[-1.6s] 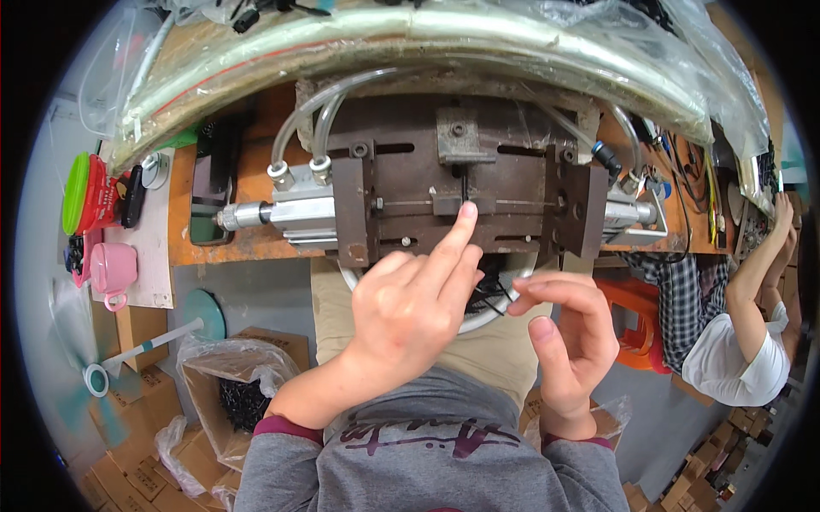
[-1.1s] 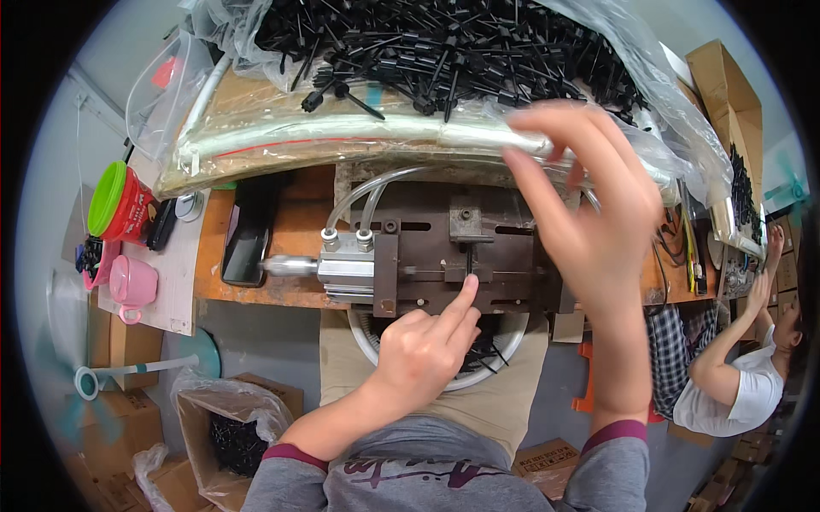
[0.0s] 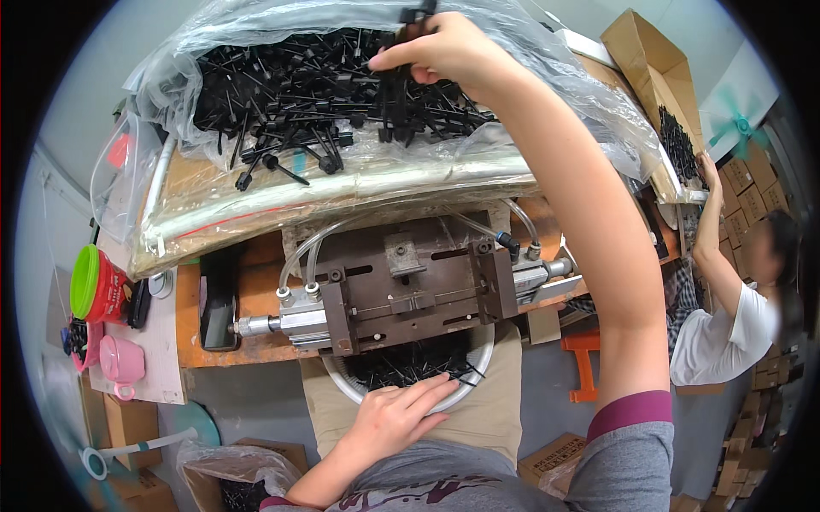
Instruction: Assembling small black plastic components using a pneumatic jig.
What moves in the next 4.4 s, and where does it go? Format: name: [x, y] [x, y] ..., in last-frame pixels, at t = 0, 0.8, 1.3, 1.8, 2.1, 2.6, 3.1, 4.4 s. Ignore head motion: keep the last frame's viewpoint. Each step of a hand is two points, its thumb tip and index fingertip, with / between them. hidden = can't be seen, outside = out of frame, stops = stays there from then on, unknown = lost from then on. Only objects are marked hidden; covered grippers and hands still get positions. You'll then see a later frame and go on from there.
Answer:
bunch of black plastic stems: [407, 58] [466, 30] [482, 9] [499, 340] [529, 328] [531, 349] [486, 353] [502, 339]
black plastic stem with cap: hidden hidden hidden [440, 361] [419, 348] [416, 307] [414, 304] [414, 311]
left hand: [445, 417]/[453, 384] [449, 411]/[460, 373] [438, 387]/[434, 348] [407, 390]/[416, 349] [422, 397]/[420, 371] [427, 352]/[422, 337] [427, 359]/[424, 339] [445, 418]/[460, 391]
right hand: [375, 68]/[395, 61] [428, 34]/[446, 37] outside [529, 320]/[519, 318] [543, 321]/[537, 312] [507, 350]/[523, 337] [469, 368]/[469, 353] [490, 341]/[485, 324]

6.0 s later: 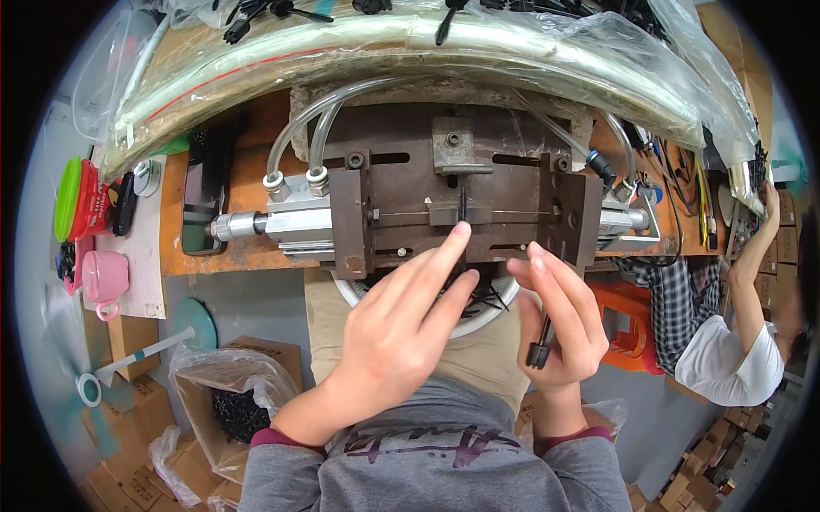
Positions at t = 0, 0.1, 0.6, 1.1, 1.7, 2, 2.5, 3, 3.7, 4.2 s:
black plastic stem with cap: [543, 333] [561, 345] [531, 276] [462, 217] [457, 229] hidden hidden hidden hidden hidden
left hand: [453, 302]/[469, 275] [450, 296]/[463, 269] [447, 291]/[459, 264] [428, 356]/[436, 336] [429, 353]/[437, 338] [437, 353]/[452, 326] [443, 358]/[461, 324] [440, 355]/[453, 327] [443, 356]/[459, 316] [450, 364]/[468, 330]
right hand: [509, 297]/[532, 259] [500, 381]/[560, 261] [498, 324]/[528, 306] [467, 290]/[467, 271] [548, 122]/[568, 93] outside outside outside outside unknown

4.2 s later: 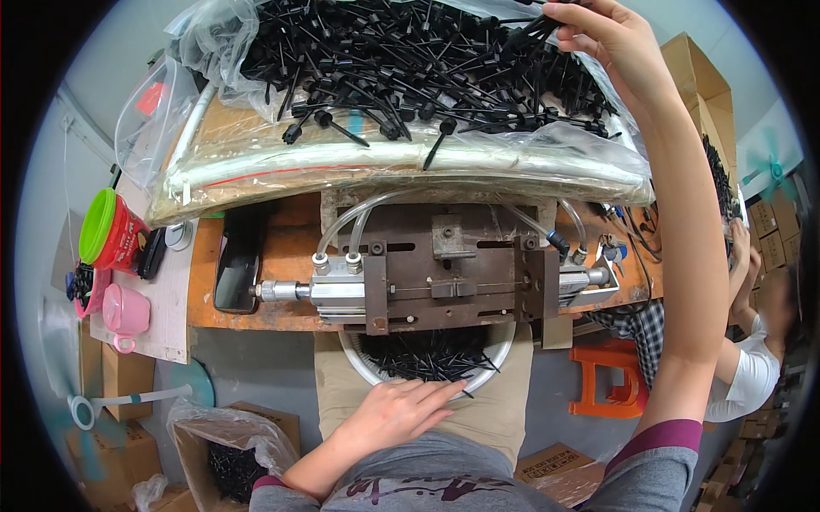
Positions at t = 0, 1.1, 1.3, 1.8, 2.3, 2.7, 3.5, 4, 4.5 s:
bunch of black plastic stems: [548, 20] [449, 363] [453, 381] [423, 382] [409, 377] [410, 372] [412, 363] [399, 373] [415, 373]
black plastic stem with cap: hidden hidden hidden [473, 308] [456, 294] [456, 291] hidden hidden hidden
black plastic stem with cap: hidden hidden hidden hidden hidden hidden [467, 325] [456, 291] hidden
left hand: [450, 411]/[464, 381] [466, 376]/[467, 374] [466, 401]/[466, 387] [433, 373]/[437, 394] [414, 374]/[421, 395] [412, 368]/[428, 381] [420, 359]/[430, 371] [397, 363]/[418, 377] [419, 368]/[439, 382]
right hand: [551, 6]/[552, 2] [475, 333]/[465, 314] [463, 376]/[455, 337] [479, 351]/[478, 339] [458, 339]/[458, 323] [461, 337]/[459, 325] [467, 364]/[467, 347] [463, 343]/[460, 329] [441, 412]/[433, 397]

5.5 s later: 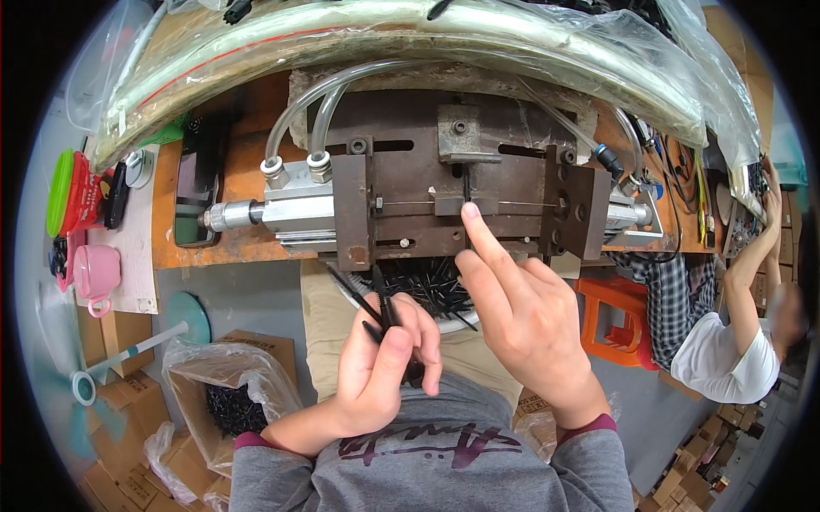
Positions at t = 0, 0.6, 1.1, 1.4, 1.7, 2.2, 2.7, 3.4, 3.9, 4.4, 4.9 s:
bunch of black plastic stems: [384, 320] [371, 326] [378, 316] [352, 323] [344, 330] [370, 320] [357, 314] [394, 319] hidden hidden hidden
black plastic stem with cap: hidden hidden [469, 228] [467, 210] [468, 218] hidden hidden hidden hidden hidden hidden
black plastic stem with cap: hidden hidden hidden hidden hidden [465, 271] [468, 214] hidden hidden hidden hidden
black plastic stem with cap: hidden hidden hidden hidden hidden hidden hidden hidden [491, 237] [468, 209] [467, 222]
black plastic stem with cap: hidden hidden hidden hidden hidden hidden hidden hidden [364, 341] [365, 344] [377, 318]
left hand: [397, 331]/[409, 338] [367, 324]/[400, 334] [394, 322]/[422, 326] [340, 316]/[385, 339] [336, 323]/[374, 332] [387, 308]/[430, 282] [376, 320]/[407, 300] [411, 318]/[445, 308] [358, 337]/[404, 285] [371, 333]/[415, 301] [399, 318]/[426, 300]
right hand: [476, 280]/[475, 261] [452, 389]/[433, 364] [469, 287]/[475, 272] [471, 277]/[475, 263] [437, 349]/[445, 319] [478, 339]/[481, 320] [479, 278]/[480, 265] [448, 375]/[427, 344] [483, 298]/[494, 268] [470, 283]/[472, 266] outside/[578, 507]

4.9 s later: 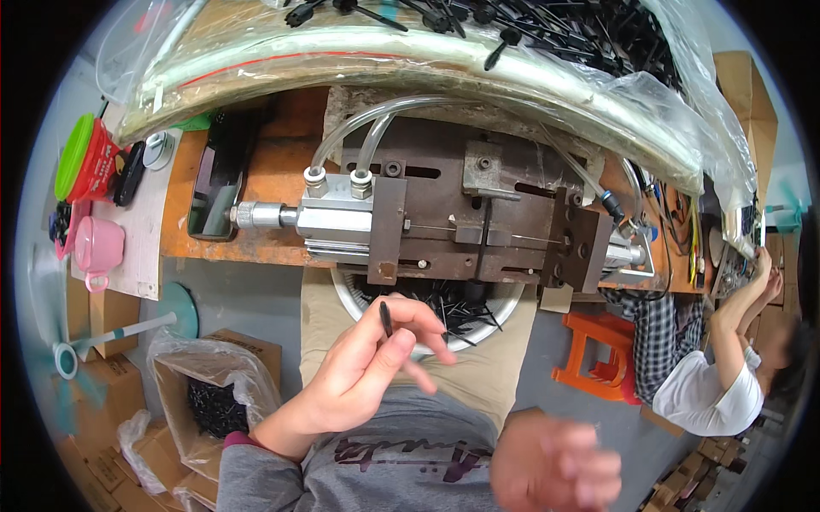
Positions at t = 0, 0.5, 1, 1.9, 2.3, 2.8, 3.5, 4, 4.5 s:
black plastic stem with cap: [389, 330] [416, 320] [455, 336] [481, 239] [482, 233] [481, 233] hidden hidden hidden
left hand: [411, 333]/[437, 318] [430, 354]/[445, 277] [445, 356]/[462, 314] [467, 304]/[480, 283] [459, 299]/[473, 281] [457, 302]/[472, 285] [427, 374]/[441, 359] [423, 370]/[435, 356] [421, 357]/[434, 345]
right hand: outside outside outside [449, 473]/[483, 494] [435, 458]/[480, 469] [528, 409]/[558, 414] [536, 39]/outside [541, 28]/outside [597, 17]/outside

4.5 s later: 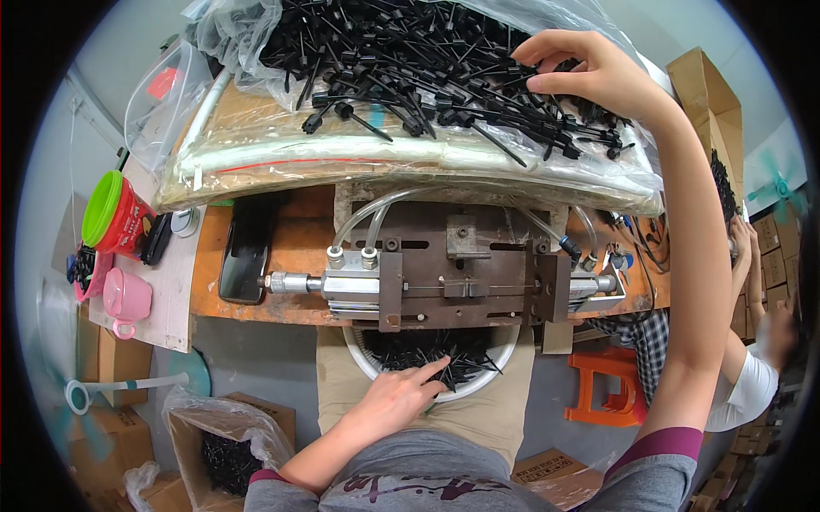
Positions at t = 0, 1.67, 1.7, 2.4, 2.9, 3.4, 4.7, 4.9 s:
bunch of black plastic stems: hidden [558, 71] [560, 72] [517, 85] [504, 94] [583, 41] [634, 164] [544, 320]
left hand: [429, 400]/[439, 389] [420, 394]/[431, 388] [420, 393]/[431, 387] [424, 397]/[432, 389] [426, 399]/[434, 390] [421, 385]/[431, 377] [460, 357]/[452, 293] [452, 340]/[448, 266]
right hand: [536, 93]/[523, 65] [536, 81]/[553, 84] [536, 81]/[552, 84] [519, 112]/[506, 71] [516, 107]/[512, 83] [563, 54]/[564, 44] [640, 174]/[619, 137] [554, 325]/[546, 292]

